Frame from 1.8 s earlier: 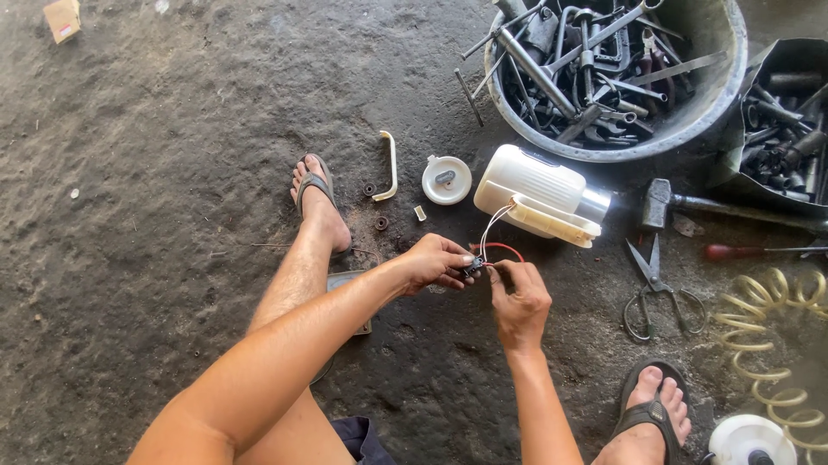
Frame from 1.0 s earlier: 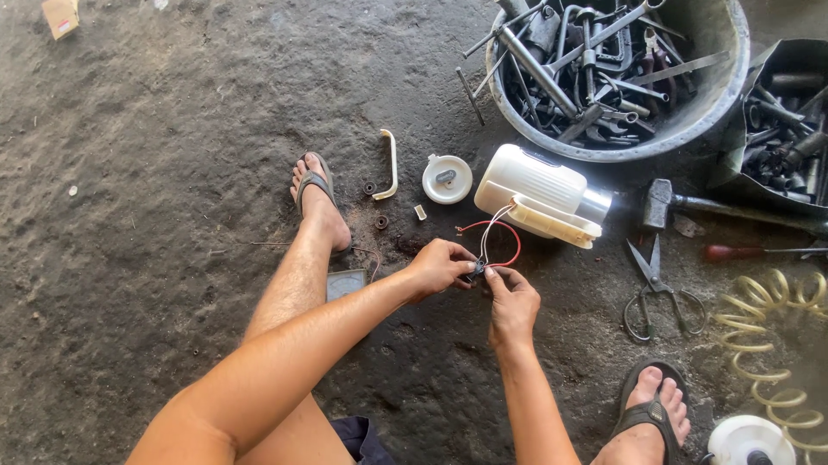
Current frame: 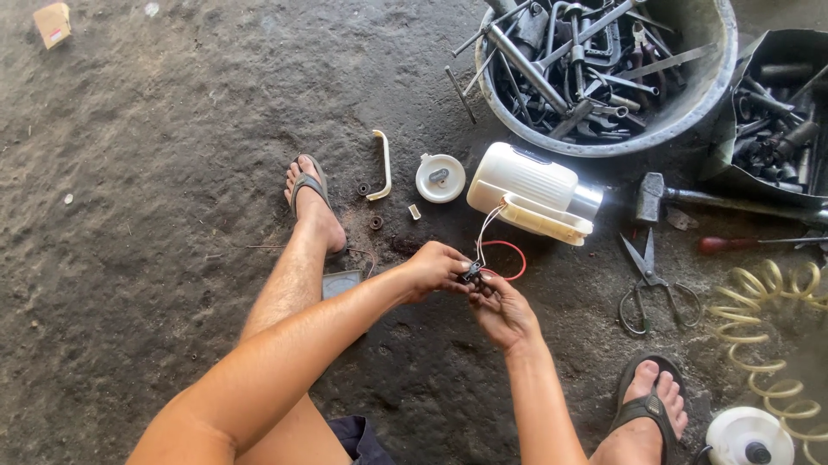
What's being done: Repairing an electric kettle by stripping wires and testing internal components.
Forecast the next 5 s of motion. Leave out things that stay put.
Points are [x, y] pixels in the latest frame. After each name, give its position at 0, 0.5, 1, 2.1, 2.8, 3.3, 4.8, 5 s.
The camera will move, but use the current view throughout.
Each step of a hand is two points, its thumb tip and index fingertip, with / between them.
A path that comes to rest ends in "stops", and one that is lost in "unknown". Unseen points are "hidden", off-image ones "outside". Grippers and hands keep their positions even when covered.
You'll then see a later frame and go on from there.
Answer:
short red wire: [521, 256] [533, 262] [510, 245] [513, 233] [501, 246] [481, 232] [529, 239] [496, 239]
left hand: [470, 264]/[475, 268] [465, 259]/[471, 266] [467, 262]/[472, 264] [467, 258]/[473, 260] [467, 250]/[469, 259] [464, 255]/[470, 258] [469, 266]/[467, 266] [465, 262]/[458, 258]
right hand: [485, 276]/[482, 275] [482, 275]/[488, 266] [486, 271]/[478, 271] [486, 267]/[477, 267] [481, 268]/[487, 262] [483, 267]/[475, 272] [509, 261]/[502, 263] [487, 264]/[482, 268]

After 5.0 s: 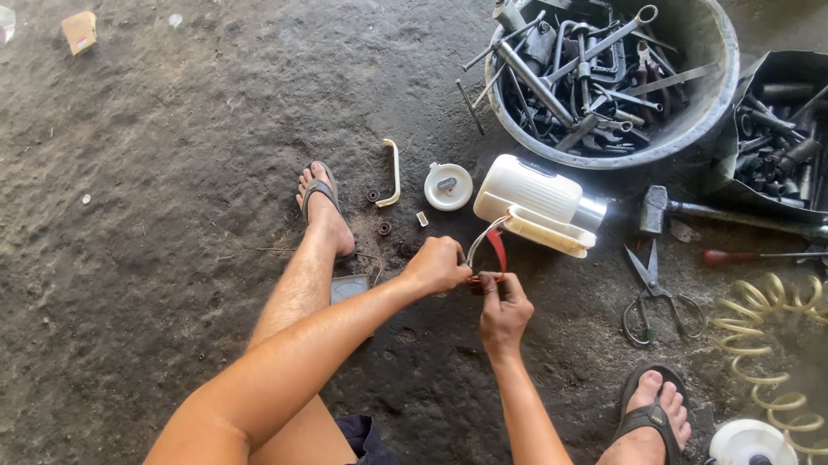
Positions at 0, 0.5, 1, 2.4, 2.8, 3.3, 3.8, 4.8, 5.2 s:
white electric kettle body: [536, 201] [536, 201] [520, 223] [544, 219] [536, 232] [487, 357] [472, 356] [462, 323] [462, 323]
small black thermostat switch: [467, 275] [461, 271] [464, 276] [469, 295] [467, 294] [442, 301] [457, 312] stops
short red wire: [498, 248] [595, 327] stops
left hand: [467, 270]/[460, 266] [458, 268]/[461, 267] [458, 277]/[468, 270] [456, 291]/[458, 287] [453, 287]/[461, 284] [435, 310]/[437, 291] [449, 318]/[451, 305] [457, 326]/[453, 316] [454, 323]/[452, 309]
right hand: [489, 272]/[485, 276] [545, 301]/[526, 293] [530, 263]/[528, 254] [533, 282]/[546, 264] [539, 290]/[538, 274] [515, 345]/[519, 348] [499, 340]/[498, 325] [482, 322]/[471, 312] [485, 321]/[471, 308]

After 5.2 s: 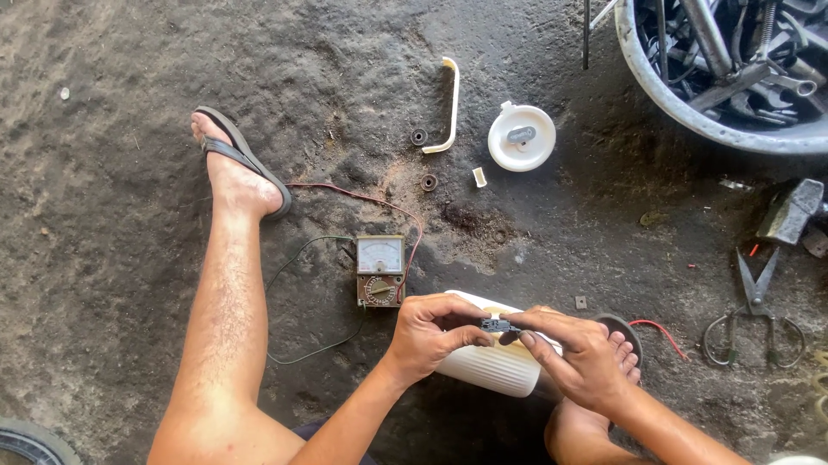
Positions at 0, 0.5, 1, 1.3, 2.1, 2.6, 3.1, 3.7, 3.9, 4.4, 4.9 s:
small black thermostat switch: [497, 325] [495, 324] [490, 334] [490, 333] [484, 341] [481, 334] [483, 337] [477, 337] [481, 337] stops
left hand: [486, 337]/[486, 317] [494, 339]/[488, 313] [498, 342]/[493, 322] [501, 345]/[495, 326] [490, 345]/[487, 328] [491, 341]/[487, 325] [489, 341]/[484, 326] [485, 348]/[483, 322] stops
right hand: [525, 337]/[510, 317] [521, 338]/[518, 320] [511, 345]/[520, 335] [510, 348]/[521, 341] [508, 354]/[514, 346] [503, 352]/[509, 343] [507, 349]/[510, 340] [502, 352]/[506, 338] [505, 348]/[510, 336] [503, 347]/[511, 338] [509, 357]/[510, 342]

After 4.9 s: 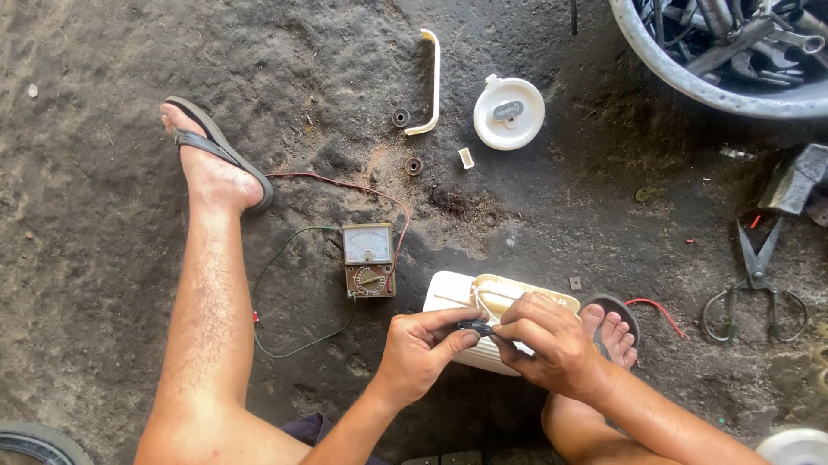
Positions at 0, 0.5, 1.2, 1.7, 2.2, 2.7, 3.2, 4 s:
left hand: [475, 337]/[481, 314] [478, 337]/[482, 315] [476, 342]/[471, 328] [481, 338]/[475, 312] [479, 335]/[468, 318] stops
right hand: [503, 346]/[501, 333] [496, 341]/[503, 327] [508, 348]/[501, 333] [502, 342]/[509, 332] [501, 335]/[507, 318] [499, 335]/[497, 313] stops

